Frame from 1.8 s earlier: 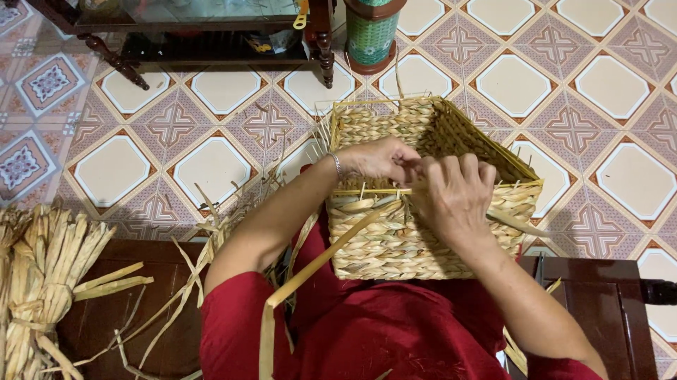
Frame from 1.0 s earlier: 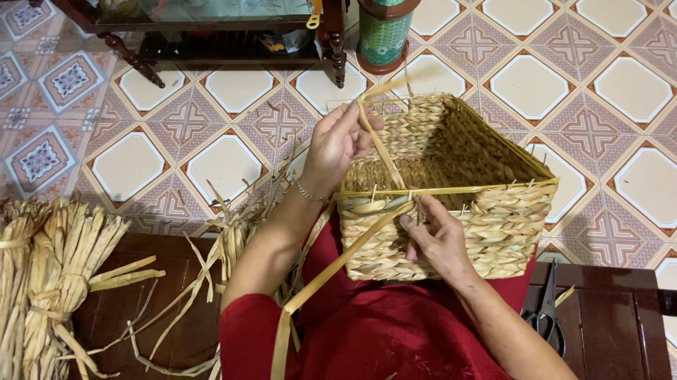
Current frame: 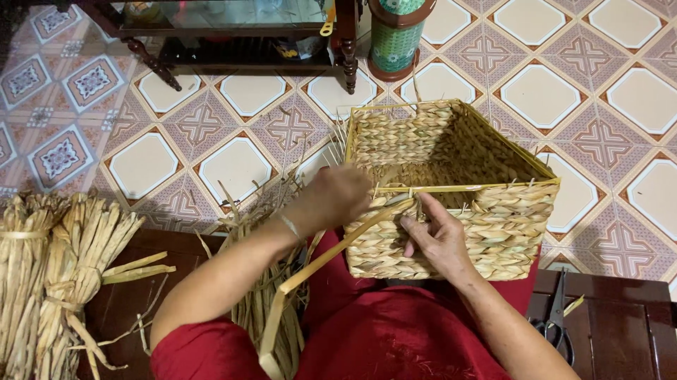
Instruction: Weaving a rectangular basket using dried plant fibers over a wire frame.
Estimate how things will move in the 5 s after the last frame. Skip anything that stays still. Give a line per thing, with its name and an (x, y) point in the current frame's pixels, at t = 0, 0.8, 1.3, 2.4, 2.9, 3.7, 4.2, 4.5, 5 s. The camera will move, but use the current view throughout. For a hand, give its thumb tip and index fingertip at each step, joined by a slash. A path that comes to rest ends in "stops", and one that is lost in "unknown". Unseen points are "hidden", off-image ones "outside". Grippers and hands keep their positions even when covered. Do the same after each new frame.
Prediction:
rectangular woven basket on wire frame: (444, 190) (441, 191) (438, 193) (433, 189) (432, 188) (428, 189) (418, 191) (414, 192) (420, 191)
dried fiber strand: (385, 178) (408, 200) (223, 236) (314, 230) (315, 231) (356, 267) (344, 276) (337, 279) (345, 274)
long flat dried fiber strand: (298, 279) (298, 279) (298, 279) (358, 279) (223, 184) (337, 223) (289, 249) (287, 248) (294, 251)
thin dried fiber strand: hidden hidden hidden hidden hidden hidden hidden (285, 272) (285, 249)
left hand: (362, 196)/(355, 198) (402, 207)/(422, 184) (236, 222)/(288, 231) (377, 197)/(369, 206) (390, 219)/(389, 209) (341, 225)/(340, 221) (257, 232)/(260, 235) (285, 216)/(286, 222) (301, 209)/(302, 206)
right hand: (406, 222)/(414, 192) (408, 220)/(409, 189) (409, 215)/(416, 193) (394, 198)/(389, 190) (385, 193)/(386, 190) (379, 205)/(384, 197) (388, 200)/(387, 200) stops

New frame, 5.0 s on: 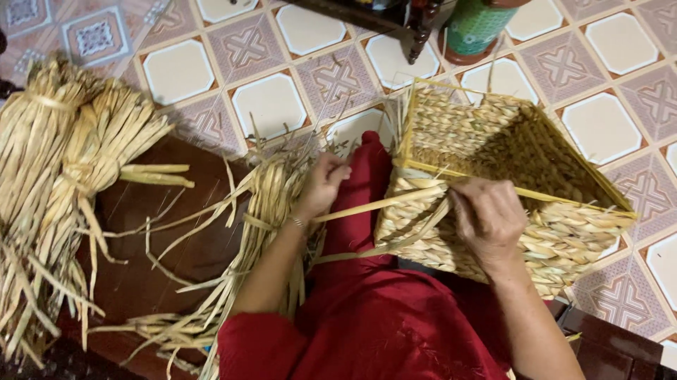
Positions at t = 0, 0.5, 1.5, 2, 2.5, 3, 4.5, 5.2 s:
dried fiber strand: (386, 249) (403, 241) (404, 243) (347, 165) (370, 163) (393, 193) (360, 175) (375, 173)
long flat dried fiber strand: (354, 210) (336, 208) (343, 209) (359, 211) (374, 212) (388, 214) (369, 215) (362, 213)
thin dried fiber strand: (315, 206) (313, 223) (324, 234) (349, 225) (374, 216) (398, 207) (385, 202) (355, 193)
left hand: (344, 171)/(345, 169) (430, 195)/(425, 189) (426, 229)/(441, 223) (443, 169)/(447, 160) (425, 196)/(432, 188) (381, 190)/(383, 194) (355, 234)/(357, 209) (360, 167)/(362, 161)
right hand: (455, 189)/(461, 185) (453, 196)/(460, 193) (448, 188)/(445, 176) (454, 185)/(460, 178) (450, 184)/(444, 176) (434, 174)/(445, 179) (421, 209)/(420, 168) (437, 208)/(436, 198)

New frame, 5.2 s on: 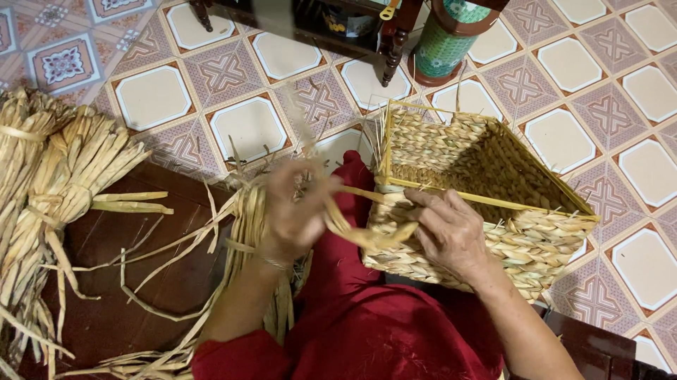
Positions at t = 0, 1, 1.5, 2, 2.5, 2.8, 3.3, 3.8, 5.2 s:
dried fiber strand: (354, 191) (365, 210) (338, 244) (358, 214) (348, 216) (344, 232) (342, 231) (341, 235) (366, 178)
long flat dried fiber strand: (344, 230) (385, 225) (382, 220) (400, 211) (356, 171) (332, 171) (346, 170) (362, 192) (365, 148)
thin dried fiber strand: (336, 211) (479, 193) (446, 251) (426, 210) (346, 160) (316, 166) (339, 167) (356, 192) hidden
left hand: (340, 186)/(342, 180) (373, 188)/(377, 181) (382, 188)/(395, 179) (351, 167)/(354, 170) (318, 148)/(323, 146) (296, 158)/(300, 160) (344, 171)/(339, 161) (362, 193)/(354, 194) (348, 164)/(346, 155)
right hand: (415, 223)/(413, 213) (409, 232)/(413, 228) (399, 239)/(396, 202) (419, 219)/(426, 214) (398, 212)/(419, 187) (410, 211)/(423, 186) (408, 202)/(414, 159) (394, 196)/(401, 172) (397, 181)/(401, 173)

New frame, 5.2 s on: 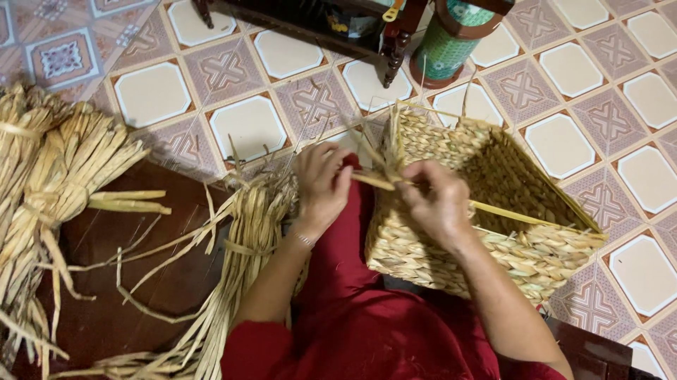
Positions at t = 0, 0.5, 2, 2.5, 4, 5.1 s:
rectangular woven basket on wire frame: (476, 207) (469, 201) (431, 210) (433, 209) (432, 204) (438, 206)
dried fiber strand: (370, 180) (517, 101) (517, 190) (524, 188) (454, 240) (486, 239)
long flat dried fiber strand: (370, 150) (501, 161) (446, 254) (500, 262) hidden (431, 238)
left hand: (352, 165)/(350, 156) (329, 131)/(325, 126) (360, 189)/(337, 157) (526, 225)/(529, 221) (510, 219)/(515, 219) (510, 215)/(513, 209)
right hand: (402, 184)/(406, 175) (658, 171)/outside (544, 233)/(545, 223) (549, 231)/(553, 225) (529, 232)/(528, 219) (521, 230)/(523, 222)

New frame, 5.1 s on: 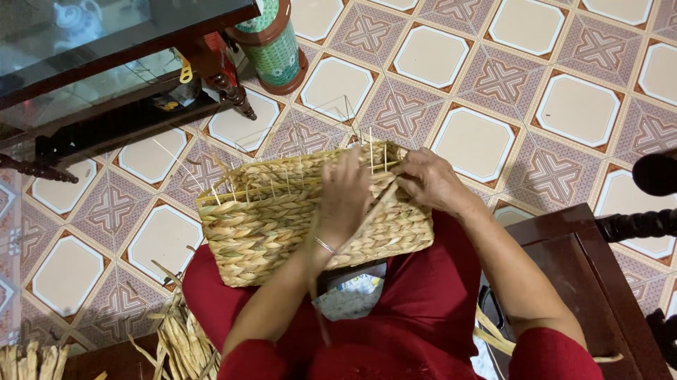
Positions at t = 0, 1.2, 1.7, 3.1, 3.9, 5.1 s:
dried fiber strand: (376, 209) (368, 154) (374, 195) (354, 161) (374, 218) (359, 168)
long flat dried fiber strand: (315, 253) (259, 284) hidden hidden hidden hidden
left hand: (370, 182)/(369, 174) (380, 165)/(381, 169) (369, 183)/(365, 171) (364, 177)/(367, 174) (332, 183)/(335, 177) (357, 164)/(362, 170)
right hand: (398, 181)/(395, 172) (393, 170)/(393, 162) (388, 173)/(380, 167) (384, 177)/(382, 171) (373, 181)/(370, 175) (368, 175)/(365, 171)

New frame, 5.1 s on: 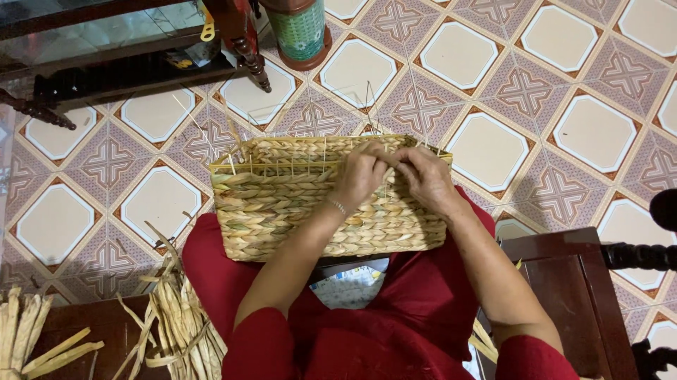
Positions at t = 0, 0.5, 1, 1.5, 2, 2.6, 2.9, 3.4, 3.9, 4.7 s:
dried fiber strand: (386, 157) (364, 201) (365, 172) (365, 173) (353, 147) (358, 182) (356, 180) (337, 193) (367, 173) (348, 213)
long flat dried fiber strand: hidden (364, 223) (361, 216) (265, 197) (265, 210) (265, 225) (358, 189) (340, 199) (338, 222) (333, 262)
left hand: (385, 153)/(388, 160) (365, 168)/(358, 173) (366, 189)/(358, 182) (355, 169)/(357, 167) (372, 157)/(370, 159) (341, 174)/(340, 166) (344, 195)/(340, 195) (303, 214)/(297, 216) (364, 163)/(362, 167) (350, 188)/(345, 187)
right hand: (395, 165)/(393, 161) (387, 174)/(387, 167) (384, 156)/(390, 142) (380, 169)/(386, 173) (382, 169)/(382, 169) (376, 170)/(381, 171) (373, 163)/(387, 141) (374, 168)/(370, 169) (375, 177)/(372, 172) (367, 179)/(370, 178)

